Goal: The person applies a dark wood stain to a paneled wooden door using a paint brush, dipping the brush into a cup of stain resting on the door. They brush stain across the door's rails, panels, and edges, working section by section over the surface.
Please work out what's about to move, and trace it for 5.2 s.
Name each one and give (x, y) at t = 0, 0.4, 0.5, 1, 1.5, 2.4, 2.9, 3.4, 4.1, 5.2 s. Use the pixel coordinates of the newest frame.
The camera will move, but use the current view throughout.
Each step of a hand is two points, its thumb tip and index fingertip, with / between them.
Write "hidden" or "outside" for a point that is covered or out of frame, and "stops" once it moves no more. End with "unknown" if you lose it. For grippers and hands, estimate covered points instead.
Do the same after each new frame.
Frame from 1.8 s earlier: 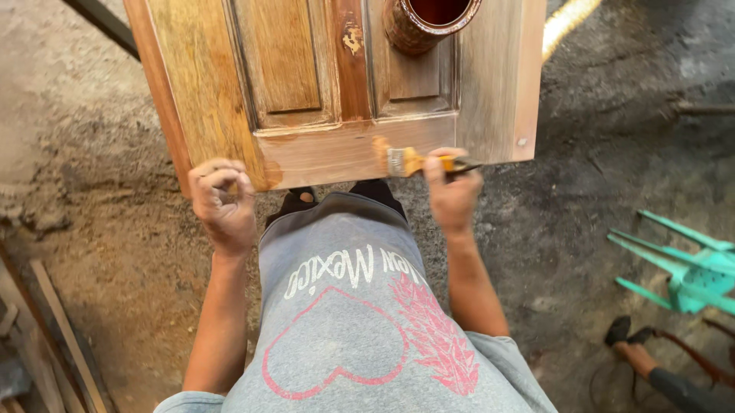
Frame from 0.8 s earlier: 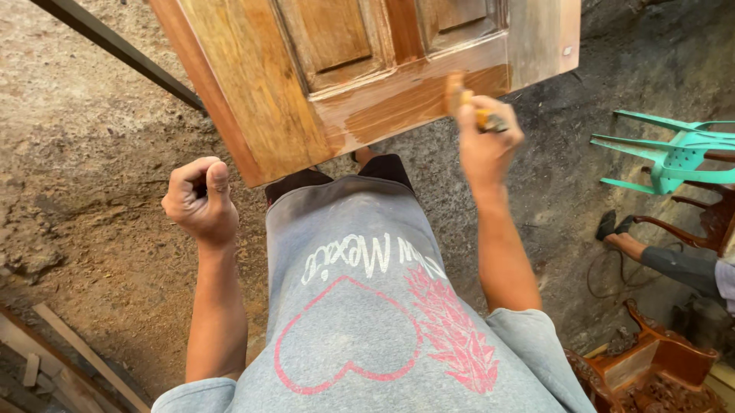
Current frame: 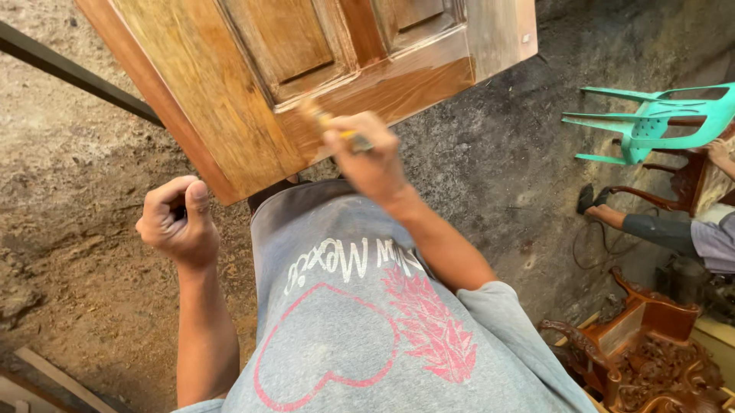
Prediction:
paint brush with yellow handle: (333, 126) (380, 102) (357, 110) (443, 81) (512, 81) (304, 183) (449, 102) (573, 90) (641, 90) outside
left hand: (197, 183)/(190, 184) (212, 171)/(205, 174) (219, 168)/(210, 170) (244, 158)/(234, 161) (251, 151)/(241, 155) (191, 182)/(185, 184) (180, 180)/(174, 180) (356, 96)/(344, 71) outside outside
right hand: (338, 135)/(341, 125) (386, 104)/(391, 96) (368, 116)/(372, 107) (450, 71)/(453, 64) (495, 81)/(502, 75) (310, 190)/(307, 178) (440, 102)/(445, 95) (582, 91)/(582, 83) (658, 94)/(653, 88) outside

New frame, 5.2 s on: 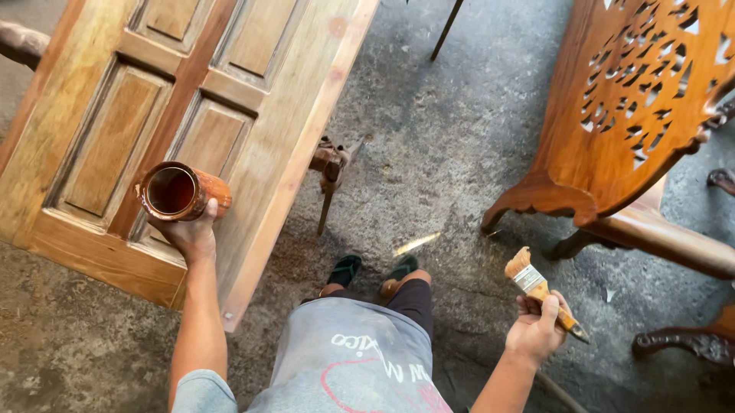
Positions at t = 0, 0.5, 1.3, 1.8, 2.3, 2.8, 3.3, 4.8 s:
paint brush with yellow handle: (542, 294) (593, 225) (561, 73) outside outside outside outside outside
open can of dark wood stain: (184, 192) (208, 192) (218, 39) outside outside outside stops
left hand: (217, 202)/(161, 182) (244, 193)/(186, 179) (263, 51)/(219, 50) outside (287, 9)/(246, 12) (374, 203)/(381, 209) (362, 202)/(354, 206) (380, 211)/(370, 217)
right hand: (553, 299)/(555, 292) (607, 229)/(604, 222) (572, 71)/(568, 67) outside outside outside outside outside

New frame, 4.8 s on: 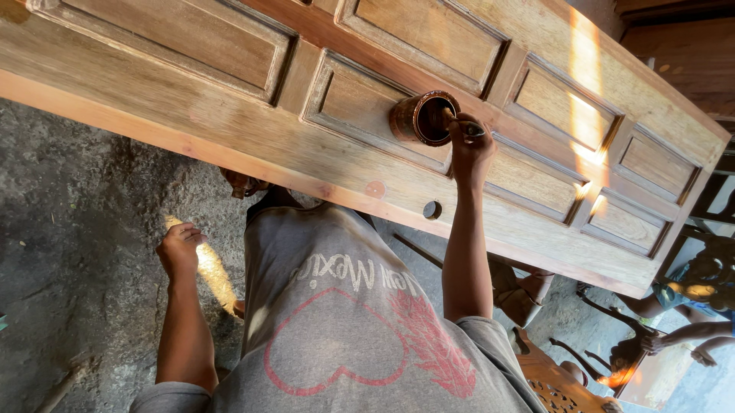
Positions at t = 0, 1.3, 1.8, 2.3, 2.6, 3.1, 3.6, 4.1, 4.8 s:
paint brush with yellow handle: (461, 124) (469, 187) (361, 183) (348, 191) (410, 200) (214, 136) (227, 135) (349, 176) (378, 185)
left hand: (201, 234)/(193, 223) (235, 151)/(228, 154) (208, 181)/(191, 195) (173, 213)/(157, 228) (158, 197)/(142, 210) (132, 152)/(128, 106) (144, 166)/(159, 122) (145, 162)/(155, 114) (162, 171)/(143, 126)
right hand: (452, 124)/(458, 116) (481, 190)/(481, 186) (366, 187)/(369, 184) (355, 196)/(360, 192) (404, 197)/(406, 195) (223, 148)/(227, 139) (235, 145)/(234, 137) (345, 171)/(348, 170) (388, 192)/(391, 190)

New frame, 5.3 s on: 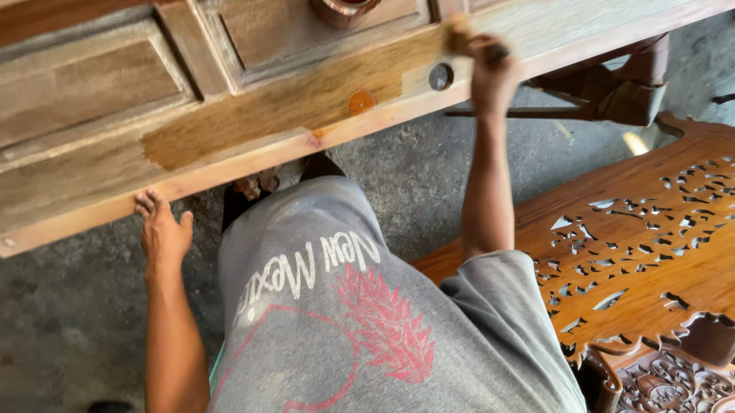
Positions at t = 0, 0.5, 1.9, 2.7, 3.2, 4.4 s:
paint brush with yellow handle: (475, 44) (441, 82) (440, 111) (319, 162) (367, 129) (367, 156)
left hand: (189, 214)/(147, 188) (187, 217)/(144, 191) (188, 218)/(146, 190) (173, 253)/(173, 251) (135, 242)/(132, 233) (155, 226)/(131, 200)
right hand: (468, 46)/(468, 42) (436, 88)/(439, 82) (431, 113)/(432, 112) (322, 169)/(323, 167) (366, 132)/(359, 127) (356, 154)/(356, 150)

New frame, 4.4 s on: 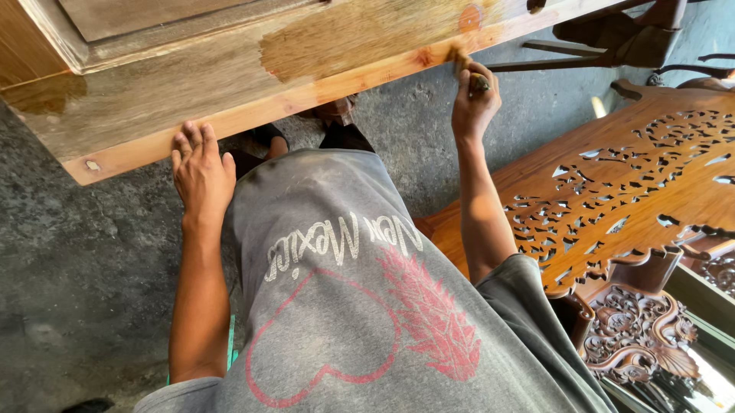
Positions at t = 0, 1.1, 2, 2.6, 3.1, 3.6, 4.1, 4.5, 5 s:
paint brush with yellow handle: (470, 72) hidden outside (362, 45) (444, 82) outside outside outside outside
left hand: (229, 156)/(204, 124) (266, 174)/(232, 154) (268, 159)/(235, 134) (248, 135)/(240, 151) (249, 97)/(242, 110) (255, 97)/(251, 85) (300, 226)/(294, 231) (317, 217)/(310, 220) (316, 217)/(310, 219)

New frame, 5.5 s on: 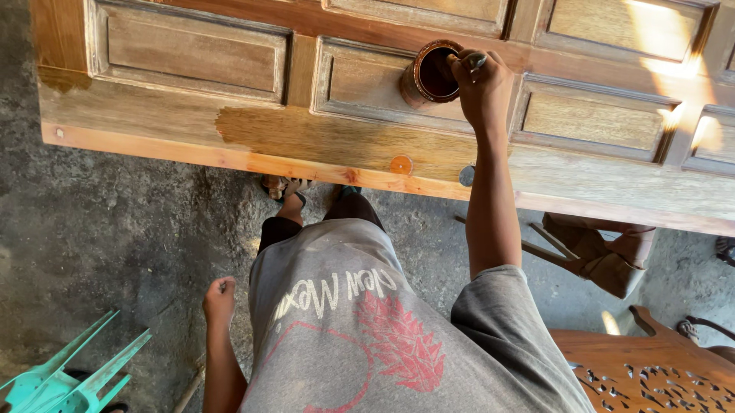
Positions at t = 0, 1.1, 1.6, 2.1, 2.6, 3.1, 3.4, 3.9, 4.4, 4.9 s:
paint brush with yellow handle: (463, 64) (481, 139) (324, 176) (219, 164) (195, 167) (182, 143) (134, 123) (119, 118) (204, 137) (264, 142)
left hand: (233, 273)/(230, 274) (210, 260)/(209, 258) (149, 274)/(141, 280) (127, 231)/(117, 240) (99, 228)/(91, 233) (91, 215)/(83, 220) (80, 228)/(72, 234) (76, 218)/(69, 224) (73, 213)/(64, 218) (72, 204)/(62, 209)
right hand: (452, 60)/(459, 57) (494, 136)/(492, 136) (331, 178)/(337, 173) (222, 172)/(225, 164) (195, 174)/(193, 166) (187, 148)/(179, 140) (136, 128)/(131, 119) (125, 125)/(123, 116) (208, 142)/(209, 136) (266, 146)/(267, 141)

